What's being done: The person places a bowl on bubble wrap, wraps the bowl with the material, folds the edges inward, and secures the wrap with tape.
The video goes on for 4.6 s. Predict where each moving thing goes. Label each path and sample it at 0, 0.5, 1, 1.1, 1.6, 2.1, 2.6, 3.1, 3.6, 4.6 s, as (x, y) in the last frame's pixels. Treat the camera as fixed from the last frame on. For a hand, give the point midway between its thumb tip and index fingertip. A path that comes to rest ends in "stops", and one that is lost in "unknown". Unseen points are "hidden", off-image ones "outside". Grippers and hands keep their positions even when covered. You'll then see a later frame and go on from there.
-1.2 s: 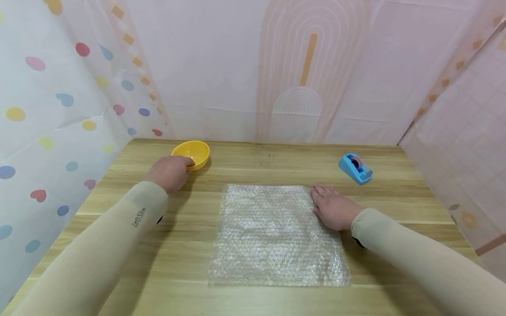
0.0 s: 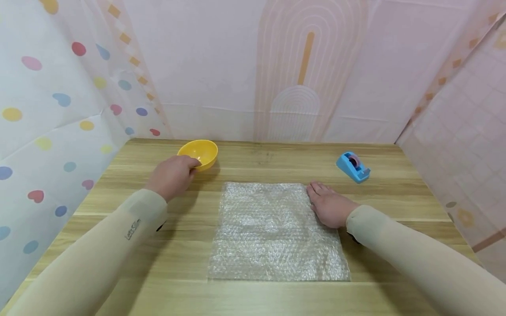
yellow bowl: (198, 154) (235, 166) (267, 188) (271, 190) (273, 196) stops
clear bubble wrap sheet: (276, 229) (275, 225) (274, 221) stops
left hand: (189, 171) (220, 186) (246, 209) (247, 211) (251, 214) stops

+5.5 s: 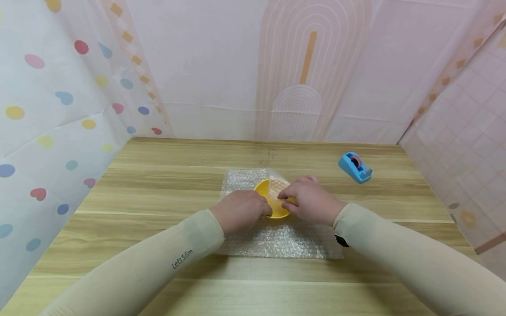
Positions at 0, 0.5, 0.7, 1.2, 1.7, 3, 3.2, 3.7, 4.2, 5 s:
left hand: (251, 215) (249, 215) (250, 215) (251, 216) (253, 217) (216, 174) (215, 177) (216, 178) (218, 177) (249, 184)
right hand: (268, 204) (271, 199) (272, 194) (276, 194) stops

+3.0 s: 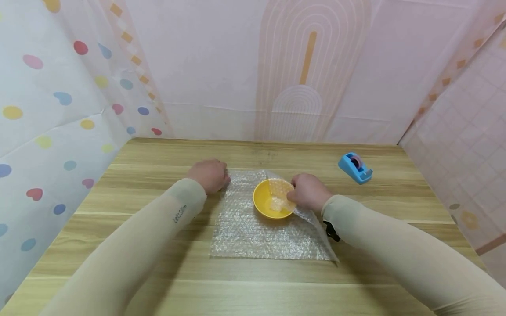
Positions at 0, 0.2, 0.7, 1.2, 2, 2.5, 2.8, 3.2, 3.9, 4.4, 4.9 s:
left hand: (216, 175) (215, 178) (216, 179) (218, 177) (249, 185) (259, 203) (258, 206) (257, 217) stops
right hand: (279, 195) (279, 195) (278, 195) (279, 195) (279, 196) (280, 196) (279, 195) (278, 195) (267, 193) stops

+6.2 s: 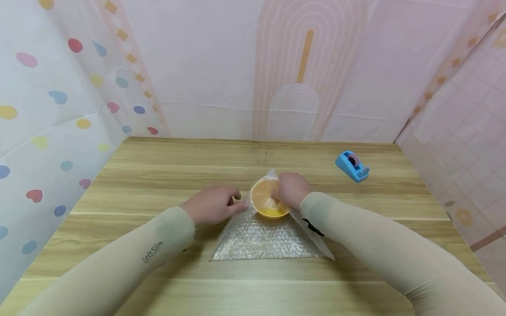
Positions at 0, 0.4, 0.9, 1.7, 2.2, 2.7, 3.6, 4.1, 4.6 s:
clear bubble wrap sheet: (273, 221) (272, 217) (272, 217) (279, 215) (283, 213) (284, 214) (285, 214) stops
left hand: (234, 203) (224, 223) (220, 221) (237, 197) (246, 199) (251, 202) (252, 207) stops
right hand: (264, 191) (266, 188) (266, 187) (266, 187) (272, 184) (268, 186) (266, 186) (269, 183) (287, 201)

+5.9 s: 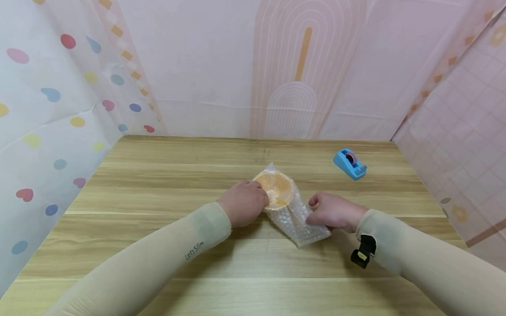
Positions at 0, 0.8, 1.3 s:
clear bubble wrap sheet: (286, 209) (280, 201) (276, 196)
right hand: (295, 212) (284, 195) (277, 190)

